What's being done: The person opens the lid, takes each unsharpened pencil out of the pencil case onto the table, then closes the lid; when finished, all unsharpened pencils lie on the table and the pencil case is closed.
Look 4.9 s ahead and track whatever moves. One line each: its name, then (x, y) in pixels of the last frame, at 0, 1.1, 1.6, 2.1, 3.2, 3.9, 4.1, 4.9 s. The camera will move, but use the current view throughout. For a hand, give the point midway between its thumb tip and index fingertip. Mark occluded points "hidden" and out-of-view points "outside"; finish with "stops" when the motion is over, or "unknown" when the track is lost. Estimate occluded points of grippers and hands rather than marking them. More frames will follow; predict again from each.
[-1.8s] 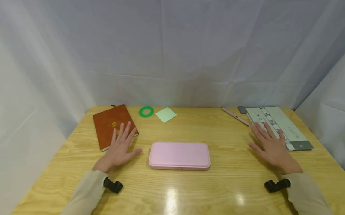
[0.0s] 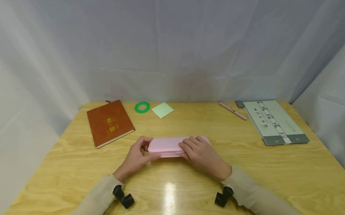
right hand: (174, 148) (175, 147) (176, 148) (176, 127) (180, 135) (184, 149) (184, 148) (190, 144)

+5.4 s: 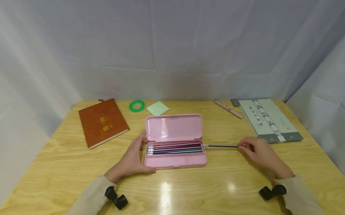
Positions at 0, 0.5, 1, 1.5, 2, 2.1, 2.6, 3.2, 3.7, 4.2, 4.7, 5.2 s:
red pencil: hidden hidden hidden (173, 146) (174, 144) (181, 145) (227, 150) (230, 152) (229, 148) stops
right hand: (231, 146) (225, 145) (194, 143) (182, 144) (185, 142) (192, 144) (234, 152) (237, 153) (226, 145) (198, 144) (181, 146) (180, 146)

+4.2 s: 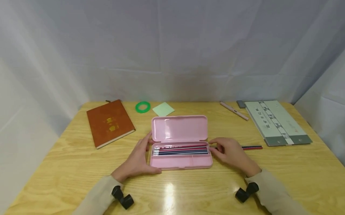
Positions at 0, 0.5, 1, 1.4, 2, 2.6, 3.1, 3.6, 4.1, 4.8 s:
red pencil: hidden hidden (179, 148) (186, 145) (238, 158) (237, 153) stops
right hand: (204, 145) (186, 147) (185, 147) (199, 144) (243, 156) (236, 148) (226, 147) (189, 146) (184, 147) (195, 144)

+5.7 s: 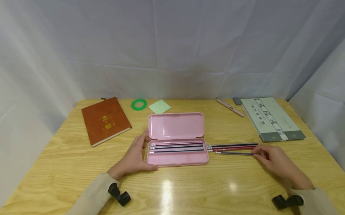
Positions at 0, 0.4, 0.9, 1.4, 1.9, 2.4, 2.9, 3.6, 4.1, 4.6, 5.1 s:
red pencil: (176, 144) (176, 144) (176, 144) (176, 144) (176, 145) (178, 145) (208, 147) (235, 156) (234, 153) stops
right hand: (244, 153) (233, 147) (226, 147) (206, 141) (186, 144) (188, 143) (218, 148) (242, 154) (224, 146) (198, 141) (184, 144)

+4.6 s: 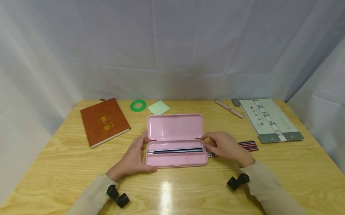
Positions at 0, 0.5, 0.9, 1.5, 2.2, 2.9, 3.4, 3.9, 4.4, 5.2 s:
dark blue pencil: (176, 150) (175, 148) (185, 144) (236, 155) stops
teal pencil: (176, 152) (176, 152) (176, 152) (176, 152) (176, 152) (176, 152) (175, 151) (183, 144) (236, 157) (237, 159)
right hand: (197, 142) (183, 145) (195, 143) (242, 154) (229, 151) (190, 145) (177, 147) (189, 142) (236, 154) (229, 157)

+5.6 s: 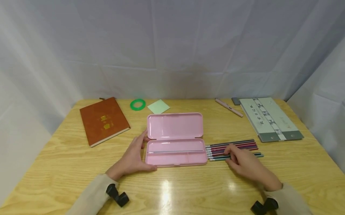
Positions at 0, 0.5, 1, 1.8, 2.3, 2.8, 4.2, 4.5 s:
pink pencil case: (176, 142) (176, 142) (176, 142) (176, 142) (176, 142) (176, 142) (176, 147) (176, 153)
dark blue pencil: (176, 151) (176, 151) (176, 152) (189, 144) (239, 162) (237, 162) stops
right hand: (218, 156) (197, 148) (186, 151) (201, 147) (246, 163) (244, 162) (202, 126) (196, 150)

